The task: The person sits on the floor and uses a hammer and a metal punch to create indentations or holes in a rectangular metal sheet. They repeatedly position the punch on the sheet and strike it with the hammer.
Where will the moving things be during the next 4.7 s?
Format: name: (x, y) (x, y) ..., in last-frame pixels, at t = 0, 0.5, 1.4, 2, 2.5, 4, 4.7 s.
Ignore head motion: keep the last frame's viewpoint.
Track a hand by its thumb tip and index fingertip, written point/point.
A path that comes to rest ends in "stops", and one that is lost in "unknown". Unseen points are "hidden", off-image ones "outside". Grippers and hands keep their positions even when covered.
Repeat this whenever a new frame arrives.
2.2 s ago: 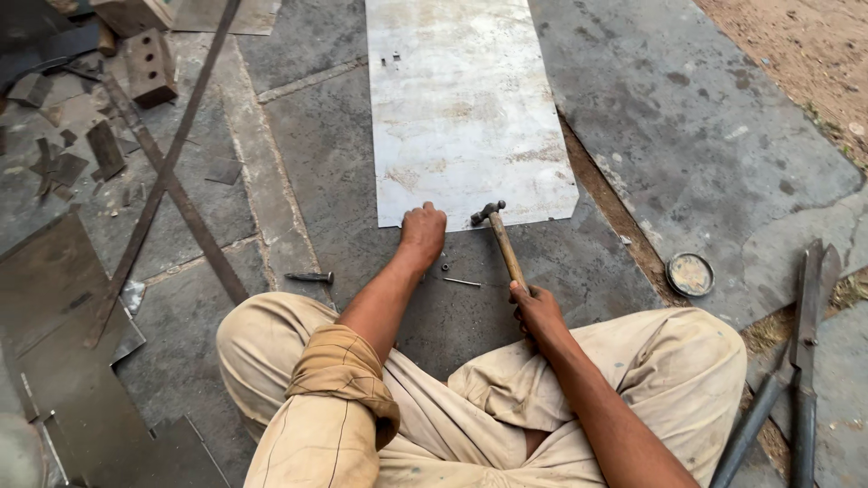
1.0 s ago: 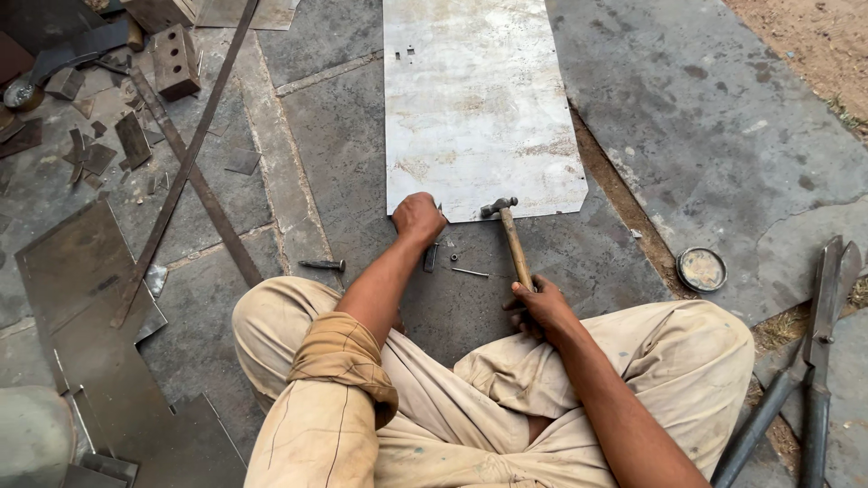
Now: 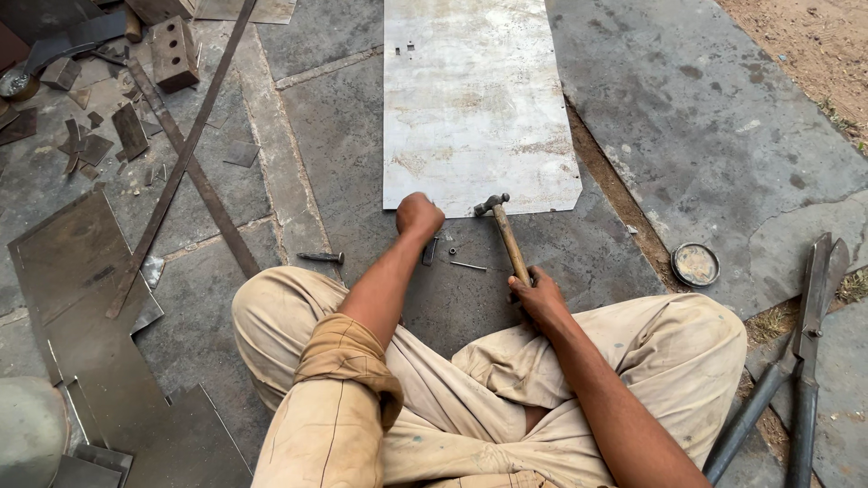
ball-peen hammer with wooden handle: (510, 239) (509, 239) (512, 240) (509, 239) (511, 238) (509, 215) (495, 226)
white notched rectangular metal sheet: (475, 92) (475, 92) (475, 92) (481, 116) (485, 124) (466, 140) (469, 145)
left hand: (432, 211)/(434, 212) (433, 200)/(436, 209) (432, 202)/(430, 205) (427, 209)/(431, 202) (404, 197)/(404, 203) (435, 193)/(433, 188) (428, 192)/(424, 192)

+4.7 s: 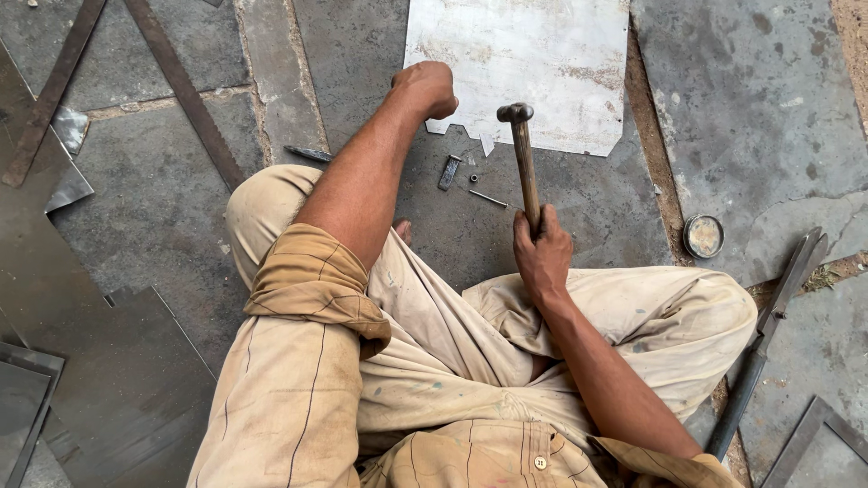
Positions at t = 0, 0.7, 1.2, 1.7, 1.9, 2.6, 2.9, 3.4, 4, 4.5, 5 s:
ball-peen hammer with wooden handle: (525, 163) (510, 171) (514, 176) (556, 170) (555, 175) (485, 244) (491, 235) stops
white notched rectangular metal sheet: (518, 57) (518, 56) (517, 58) outside outside outside outside (539, 11) (558, 32) (556, 34) (563, 35)
small steel nut: (473, 179) (473, 179) (473, 179) (473, 179) (473, 179) (473, 179) (473, 179) (473, 179) (473, 179) (463, 157) (463, 156)
left hand: (442, 103)/(435, 101) (433, 100)/(434, 104) (455, 109)/(449, 109) (492, 146)/(498, 131) (477, 114)/(472, 104) (464, 172)/(465, 166) (453, 157)/(452, 146) (402, 99)/(381, 101) (412, 122)/(398, 114) stops
right hand: (521, 215)/(532, 230) (515, 208)/(522, 221) (516, 220)/(522, 224) (540, 207)/(542, 219) (537, 206)/(539, 219) (486, 224)/(493, 228) (542, 161)/(515, 171) (527, 164)/(506, 164) (445, 214)/(442, 179) (433, 206)/(440, 178) (435, 208)/(441, 179)

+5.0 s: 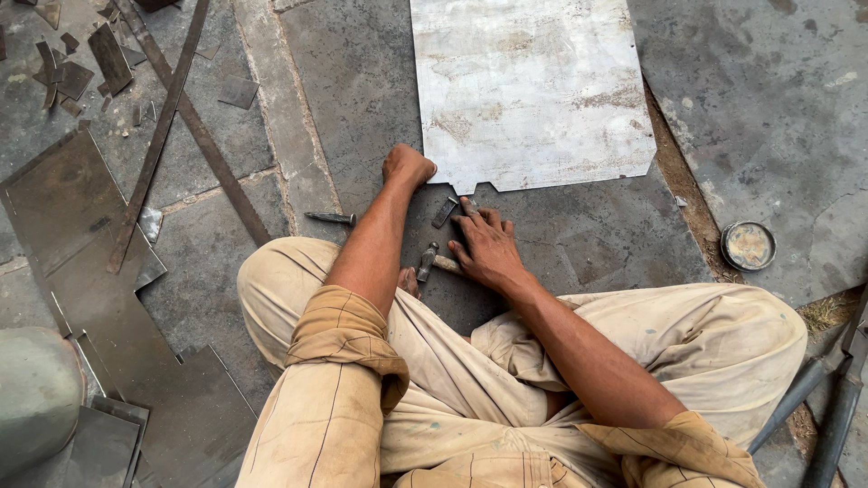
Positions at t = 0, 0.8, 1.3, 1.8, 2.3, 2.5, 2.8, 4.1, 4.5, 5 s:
ball-peen hammer with wooden handle: (453, 267) (453, 267) (474, 286) (576, 200) (554, 196) (558, 174) (509, 196) (527, 263) (504, 318) (504, 318)
white notched rectangular metal sheet: (529, 76) (528, 106) (528, 106) (528, 106) (528, 106) (528, 106) (528, 106) (528, 106) (527, 75) (522, 89)
thin nail-like metal punch: hidden (517, 231) (449, 154) (456, 166) (460, 174) (466, 179) (466, 180) (453, 181) (433, 171) (405, 158)
left hand: (429, 170)/(415, 165) (423, 193)/(421, 185) (462, 157)/(458, 153) (465, 168)/(466, 163) (461, 178)/(466, 176) (462, 179)/(468, 179) (466, 181)/(470, 180) (460, 180)/(458, 181) (453, 179)/(434, 195) (450, 164)/(438, 178)
right hand: (452, 247)/(456, 218) (521, 226)/(525, 223) (492, 283)/(510, 258) (573, 242)/(586, 249) (560, 261)/(580, 229) (563, 251)/(593, 203) (528, 252)/(535, 206) (521, 276)/(522, 269) (521, 273)/(518, 285) (535, 266)/(528, 273)

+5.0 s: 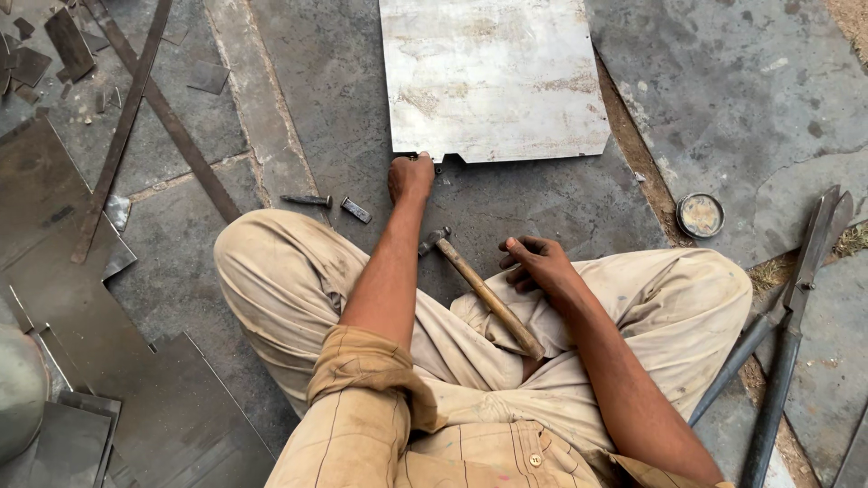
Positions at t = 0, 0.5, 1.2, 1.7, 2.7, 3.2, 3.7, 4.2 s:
ball-peen hammer with wooden handle: (483, 291) (483, 291) (483, 291) (483, 291) (547, 209) (531, 206) (476, 190) (472, 184)
white notched rectangular metal sheet: (491, 68) (458, 57) (469, 76) (468, 78) (460, 61) stops
thin nail-like metal punch: (378, 140) (349, 126) hidden hidden (425, 158) (427, 154) (442, 163) (441, 166)
left hand: (425, 149)/(414, 163) (364, 112)/(361, 130) (386, 158)/(376, 176) (388, 166)/(382, 182) (428, 146)/(429, 147) (435, 153)/(432, 155) (445, 158)/(439, 162) (442, 160)/(437, 161)
right hand: (510, 241)/(504, 250) (505, 237)/(500, 249) (506, 235)/(499, 246) (505, 235)/(501, 250) (539, 236)/(544, 245) (527, 239)/(536, 246) (490, 220)/(504, 221) (483, 224)/(500, 226)

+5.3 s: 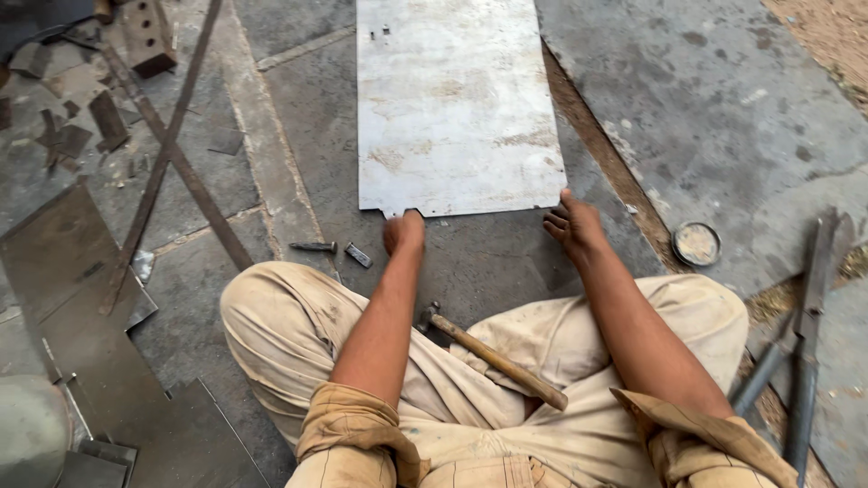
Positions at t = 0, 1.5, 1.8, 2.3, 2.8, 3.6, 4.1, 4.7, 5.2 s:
ball-peen hammer with wooden handle: (491, 357) (491, 357) (491, 357) (491, 357) (491, 357) (491, 357) (491, 357) (482, 353) (524, 224)
white notched rectangular metal sheet: (454, 92) (427, 101) (414, 87) (409, 105) (408, 113) (406, 119) (389, 104) stops
thin nail-like metal punch: hidden hidden hidden (404, 209) (435, 207) (438, 187) (451, 190) (457, 180) (466, 188)
small steel nut: hidden hidden hidden (434, 219) (455, 206) hidden hidden hidden hidden
left hand: (409, 208)/(407, 217) (390, 203)/(396, 208) (388, 172)/(391, 179) (411, 213)/(410, 214) (442, 207)/(444, 206) (433, 172)/(434, 168) (448, 173)/(449, 168) (461, 180)/(463, 176) (467, 187)/(468, 185)
right hand: (558, 181)/(554, 194) (490, 189)/(493, 197) (496, 195)/(497, 198) (472, 185)/(472, 192) (474, 188)/(473, 198) (477, 193)/(478, 201) (469, 254)/(481, 259) (494, 375)/(508, 364) (536, 286)/(557, 255)

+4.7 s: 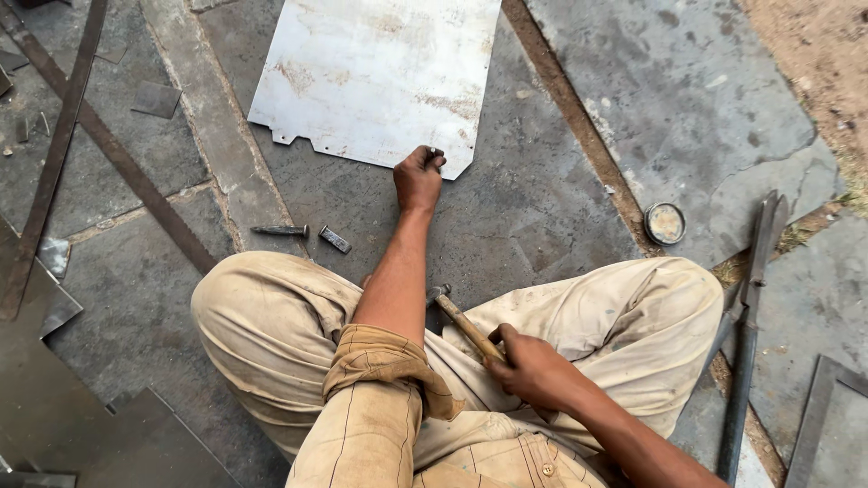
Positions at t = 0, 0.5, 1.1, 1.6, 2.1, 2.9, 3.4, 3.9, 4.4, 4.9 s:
ball-peen hammer with wooden handle: (477, 340) (521, 208) (504, 180) (481, 193) (488, 182) (489, 187) (520, 183) (539, 178) (534, 180) (532, 178)
white notched rectangular metal sheet: (380, 73) (380, 73) (380, 73) (380, 73) (380, 73) (380, 73) (399, 47) (425, 60) (419, 62) (417, 66)
thin nail-like metal punch: (434, 157) (443, 165) (441, 167) (441, 166) (436, 167) (393, 149) hidden hidden hidden hidden
left hand: (438, 156)/(441, 153) (445, 164)/(446, 162) (441, 166)/(442, 163) (442, 166)/(440, 167) (442, 164)/(442, 166) (396, 144)/(401, 145) (354, 138)/(360, 158) (403, 163)/(403, 170) (401, 169)/(397, 179) (396, 168)/(389, 161)
right hand: (487, 360)/(499, 347) (529, 270)/(548, 238) (505, 244)/(523, 200) (496, 242)/(501, 200) (496, 220)/(503, 193) (489, 218)/(501, 196) (515, 214)/(525, 194) (528, 210)/(540, 192) stops

